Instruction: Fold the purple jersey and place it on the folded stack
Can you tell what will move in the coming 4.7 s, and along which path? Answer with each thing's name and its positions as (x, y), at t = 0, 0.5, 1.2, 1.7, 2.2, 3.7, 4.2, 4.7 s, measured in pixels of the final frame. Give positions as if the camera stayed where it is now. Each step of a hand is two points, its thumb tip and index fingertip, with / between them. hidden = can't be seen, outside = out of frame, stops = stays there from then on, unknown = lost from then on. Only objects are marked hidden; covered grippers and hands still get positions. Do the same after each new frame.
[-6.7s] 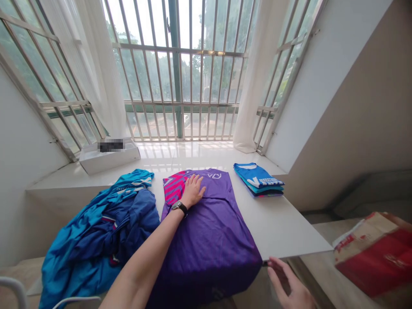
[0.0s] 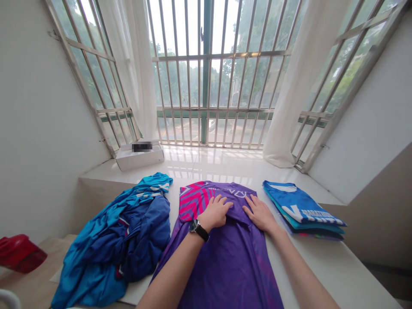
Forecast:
left hand: (223, 214)/(233, 204) (268, 275)/(263, 255) (279, 263)/(272, 250) (256, 249)/(253, 237) (260, 239)/(256, 228) unknown

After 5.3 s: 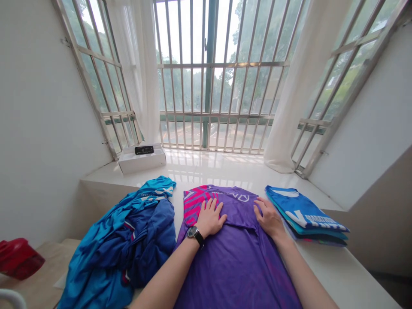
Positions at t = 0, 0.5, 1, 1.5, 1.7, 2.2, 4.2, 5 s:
left hand: (227, 214)/(223, 202) (226, 213)/(222, 201) (227, 210)/(223, 198) (229, 208)/(225, 197) (225, 203)/(222, 194) outside unknown
right hand: (255, 206)/(252, 201) (239, 215)/(242, 203) (237, 204)/(240, 195) (232, 205)/(236, 196) (232, 204)/(236, 195) (237, 198)/(238, 192) (193, 216)/(190, 218) (202, 221)/(195, 223)

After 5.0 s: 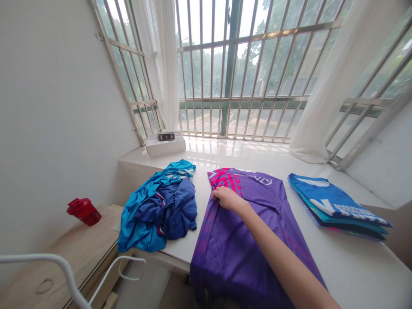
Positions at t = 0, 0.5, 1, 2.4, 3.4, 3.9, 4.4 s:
purple jersey with pink striped sleeve: (250, 225) (245, 222) (242, 221) (244, 220) (244, 219) (245, 219) (245, 216)
right hand: (221, 200)/(214, 201) (248, 183)/(243, 183) (264, 185)/(261, 185) (270, 178)/(268, 179) (274, 178)/(271, 179) (276, 178)/(273, 179) (251, 173)/(249, 174)

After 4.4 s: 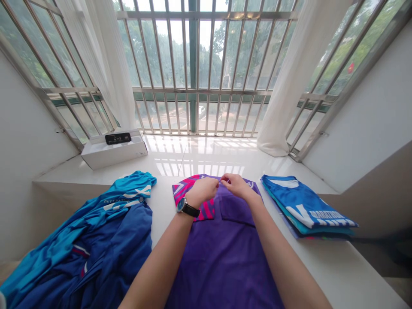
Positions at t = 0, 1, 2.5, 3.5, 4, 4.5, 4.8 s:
left hand: (216, 188)/(217, 192) (204, 181)/(206, 175) (186, 182)/(187, 183) (185, 181)/(187, 182) (206, 187)/(204, 183) unknown
right hand: (223, 181)/(221, 182) (208, 190)/(216, 192) (218, 196)/(224, 198) (221, 199)/(225, 193) (219, 191)/(219, 191) (216, 196)/(216, 193) (206, 200)/(212, 187)

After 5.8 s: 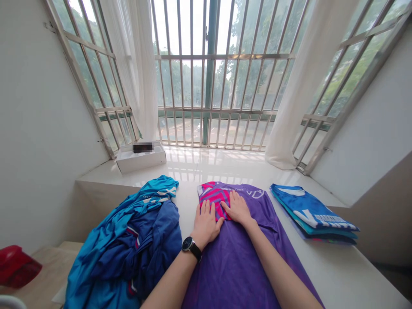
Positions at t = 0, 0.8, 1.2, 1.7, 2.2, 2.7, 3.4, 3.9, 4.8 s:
purple jersey with pink striped sleeve: (237, 245) (233, 246) (234, 246) (242, 258) (242, 258) (242, 258) (241, 258) (242, 258) (240, 253)
left hand: (223, 217)/(215, 203) (217, 200)/(209, 190) (217, 200)/(210, 189) (220, 220)/(215, 205) outside outside outside outside/(234, 302) outside/(264, 283)
right hand: (222, 201)/(231, 192) (224, 199)/(231, 191) (225, 199)/(231, 190) (256, 210)/(251, 200) outside outside outside outside outside

